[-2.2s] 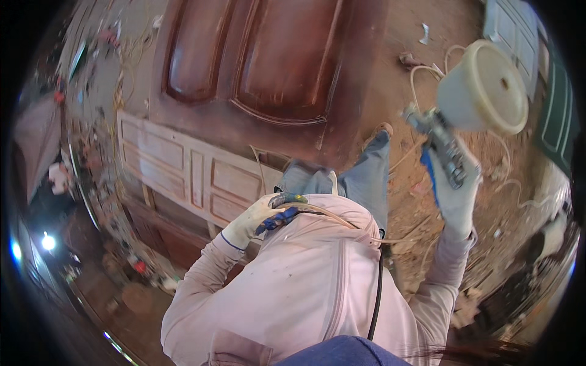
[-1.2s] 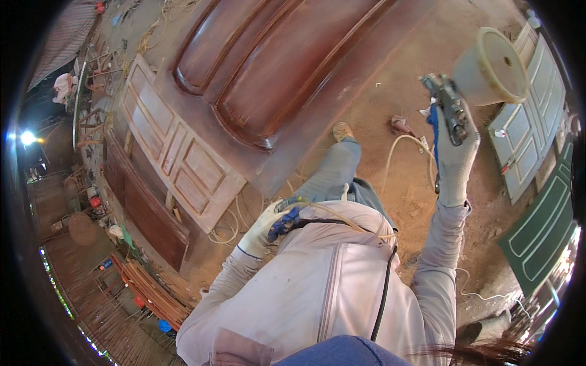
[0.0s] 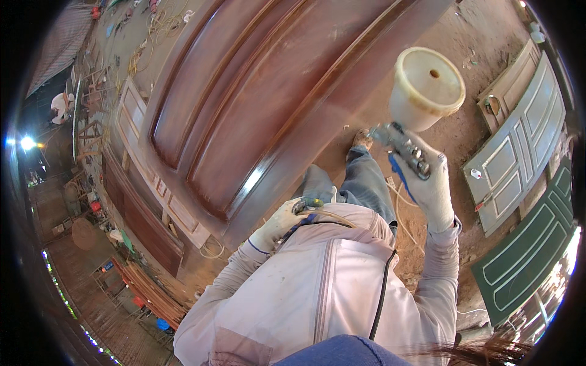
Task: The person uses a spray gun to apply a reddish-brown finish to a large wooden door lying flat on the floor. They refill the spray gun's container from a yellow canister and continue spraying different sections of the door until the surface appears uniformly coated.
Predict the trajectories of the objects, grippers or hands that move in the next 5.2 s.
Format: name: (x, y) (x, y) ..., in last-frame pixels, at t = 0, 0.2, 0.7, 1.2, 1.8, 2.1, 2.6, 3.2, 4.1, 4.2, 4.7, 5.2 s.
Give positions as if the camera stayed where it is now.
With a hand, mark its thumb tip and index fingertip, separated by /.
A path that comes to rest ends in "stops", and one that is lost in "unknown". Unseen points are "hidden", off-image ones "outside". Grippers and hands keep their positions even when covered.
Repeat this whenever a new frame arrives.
spray gun with white cup: (407, 134) (453, 93) (460, 77) (494, 25) outside outside outside outside (180, 120) (198, 91) (204, 60) (169, 118)
round cream cup lid: (430, 80) (484, 50) (474, 33) (510, 5) hidden outside hidden outside (149, 103) (163, 72) (172, 40) (144, 99)
long cream air hose: (328, 215) (345, 203) (383, 175) (422, 115) (427, 96) (430, 98) (431, 96) (381, 160) (362, 174) (374, 171) (370, 167) (354, 174)
left hand: (316, 217)/(321, 206) (332, 205)/(337, 192) (370, 176)/(371, 163) (407, 111)/(406, 104) (418, 98)/(414, 87) (421, 105)/(413, 93) (423, 108)/(412, 96) (368, 181)/(357, 165) (355, 194)/(347, 184) (359, 188)/(351, 178) (360, 185)/(352, 173) (353, 190)/(342, 182)
right hand: (394, 159)/(399, 134) (439, 108)/(444, 89) (453, 92)/(450, 72) (484, 31)/(486, 21) outside outside outside (300, 15)/(294, 13) (185, 134)/(186, 130) (201, 104)/(202, 102) (205, 74)/(204, 70) (171, 131)/(173, 127)

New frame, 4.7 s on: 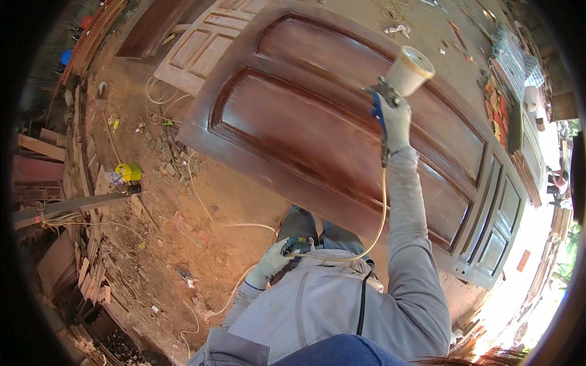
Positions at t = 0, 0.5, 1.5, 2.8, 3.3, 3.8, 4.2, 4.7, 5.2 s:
spray gun with white cup: (392, 91) (326, 47) (491, 216) (501, 173) (496, 168) (488, 151) (441, 82) (345, 8) (470, 122)
round cream cup lid: (418, 61) (350, 18) (513, 214) (522, 176) (516, 170) (510, 151) (468, 73) outside (502, 116)
long cream air hose: (316, 257) (301, 242) (372, 272) (384, 244) (383, 244) (374, 241) (330, 231) (295, 210) (321, 224)
left hand: (299, 254)/(304, 242) (288, 246)/(289, 233) (357, 251)/(360, 240) (368, 243)/(370, 232) (367, 242)/(368, 230) (354, 241)/(352, 230) (309, 235)/(309, 225) (284, 222)/(285, 215) (285, 219)/(291, 213)
right hand: (378, 93)/(380, 89) (311, 50)/(314, 51) (486, 211)/(490, 207) (497, 168)/(498, 168) (492, 162)/(493, 160) (482, 144)/(482, 144) (432, 78)/(431, 78) (331, 8)/(332, 9) (459, 112)/(459, 109)

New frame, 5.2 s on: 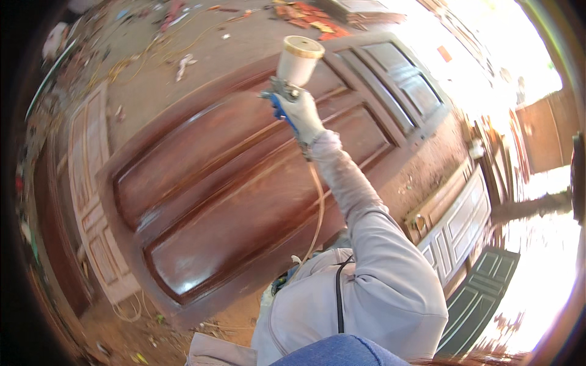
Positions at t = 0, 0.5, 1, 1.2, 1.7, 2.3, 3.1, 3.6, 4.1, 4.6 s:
spray gun with white cup: (288, 87) (465, 179) (458, 158) (463, 153) (464, 142) (470, 133) (475, 124) (464, 102) (445, 95) (457, 91)
round cream cup lid: (303, 46) (486, 163) (471, 141) (476, 138) (471, 125) (473, 117) (483, 112) (472, 91) (449, 79) (465, 80)
long cream air hose: (304, 260) (382, 248) (409, 234) (416, 215) (430, 188) (442, 173) (447, 164) (439, 157) (433, 157) (435, 146)
left hand: (284, 287)/(281, 279) (357, 249)/(355, 245) (393, 228)/(387, 223) (402, 210)/(397, 206) (420, 184)/(415, 181) (436, 172)/(431, 169) (444, 164)/(437, 162) (435, 160)/(431, 158) (430, 161)/(424, 159) (433, 150)/(426, 150)
right hand: (273, 95)/(271, 90) (459, 181)/(460, 171) (454, 161)/(452, 155) (459, 156)/(459, 149) (462, 145)/(458, 140) (470, 136)/(466, 132) (473, 127)/(472, 122) (461, 105)/(460, 101) (444, 98)/(441, 95) (454, 92)/(453, 89)

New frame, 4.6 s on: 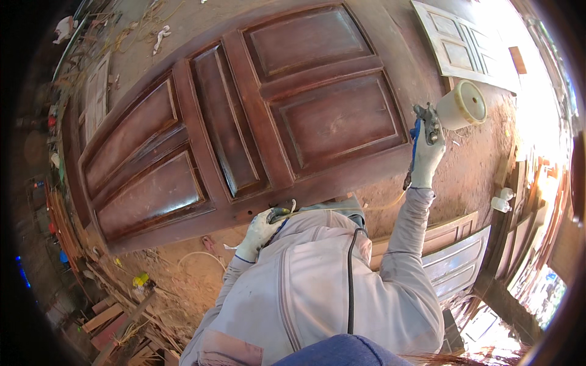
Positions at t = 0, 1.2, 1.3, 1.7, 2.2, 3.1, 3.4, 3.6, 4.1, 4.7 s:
spray gun with white cup: (434, 120) (342, 74) (363, 63) (311, 19) (333, 11) (245, 29) (221, 32) (253, 25) (213, 35) (263, 36)
round cream cup lid: (471, 102) (362, 33) (392, 28) outside outside outside outside outside (201, 0) outside
long cream air hose: (311, 210) (300, 210) (305, 209) (294, 206) (301, 197) (310, 199) (295, 199) (301, 202) (299, 204) (321, 211)
left hand: (285, 220)/(284, 212) (285, 220)/(283, 212) (286, 219)/(284, 212) (284, 216)/(281, 209) (287, 211)/(286, 205) (297, 212)/(294, 206) (288, 214)/(286, 209) (289, 217)/(288, 212) (290, 219)/(285, 211) (306, 225)/(296, 212)
right hand: (422, 122)/(426, 113) (331, 86)/(331, 73) (350, 71)/(352, 59) (300, 24)/(301, 26) (321, 14)/(322, 14) (240, 35)/(239, 35) (210, 41)/(213, 39) (239, 33)/(244, 32) (211, 46)/(213, 43) (260, 48)/(261, 44)

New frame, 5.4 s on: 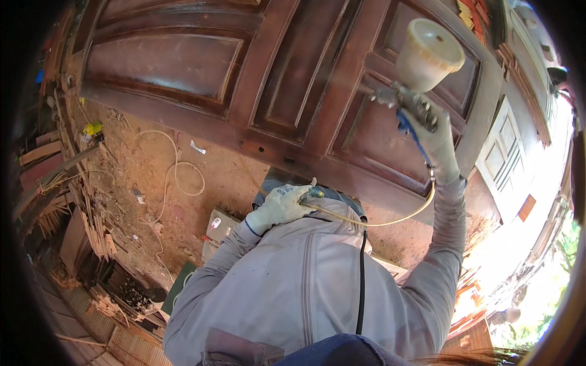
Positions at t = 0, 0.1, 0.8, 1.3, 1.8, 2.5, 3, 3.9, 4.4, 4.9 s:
spray gun with white cup: (412, 97) (400, 120) (385, 144) (389, 114) (376, 135) (385, 74) (366, 94) (269, 220) (142, 245) (145, 226)
round cream cup lid: (436, 44) (418, 64) (407, 87) (414, 66) (389, 89) (400, 25) (372, 35) (234, 206) (136, 269) (141, 215)
long cream air hose: (328, 212) (328, 215) (325, 219) (324, 211) (329, 216) (332, 212) (303, 208) (361, 258) (195, 207) (128, 226)
left hand: (314, 209)/(313, 188) (314, 211)/(314, 189) (310, 215)/(304, 191) (306, 207)/(305, 187) (312, 208)/(310, 191) (311, 206)/(309, 187) (285, 198)/(290, 186) (282, 240)/(273, 219) (149, 251)/(146, 239) (145, 228)/(141, 226)
right hand: (403, 111)/(402, 93) (392, 136)/(391, 117) (376, 160)/(377, 138) (377, 133)/(379, 114) (371, 155)/(370, 133) (377, 87)/(376, 70) (354, 111)/(352, 92) (279, 244)/(266, 231) (164, 252)/(153, 248) (159, 202)/(144, 188)

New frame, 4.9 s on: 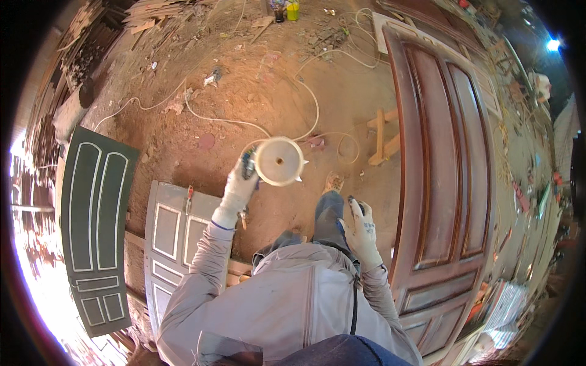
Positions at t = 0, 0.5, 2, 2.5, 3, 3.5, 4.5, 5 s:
spray gun with white cup: (257, 165) (311, 99) outside outside (287, 1) (294, 9) (295, 13) (295, 14)
round cream cup lid: (278, 161) (333, 88) outside outside (280, 4) (289, 13) (289, 16) (288, 18)
long cream air hose: (247, 125) (270, 85) (279, 3) (267, 14) (259, 16) (279, 17) (280, 20) (282, 22)
small green canister cap: hidden (291, 0) (291, 0) (291, 0) (291, 0) (295, 10) (287, 2) (278, 10)
left hand: (259, 168)/(251, 153) (306, 112)/(298, 108) outside (287, 1)/(278, 0) (285, 4)/(276, 6) (293, 11)/(285, 14) (292, 16)/(284, 18) (292, 17)/(285, 20)
right hand: (337, 222)/(352, 198) (323, 108)/(334, 72) outside outside (296, 3)/(300, 3) (296, 14)/(298, 11) (290, 5)/(285, 2) (283, 8)/(278, 8)

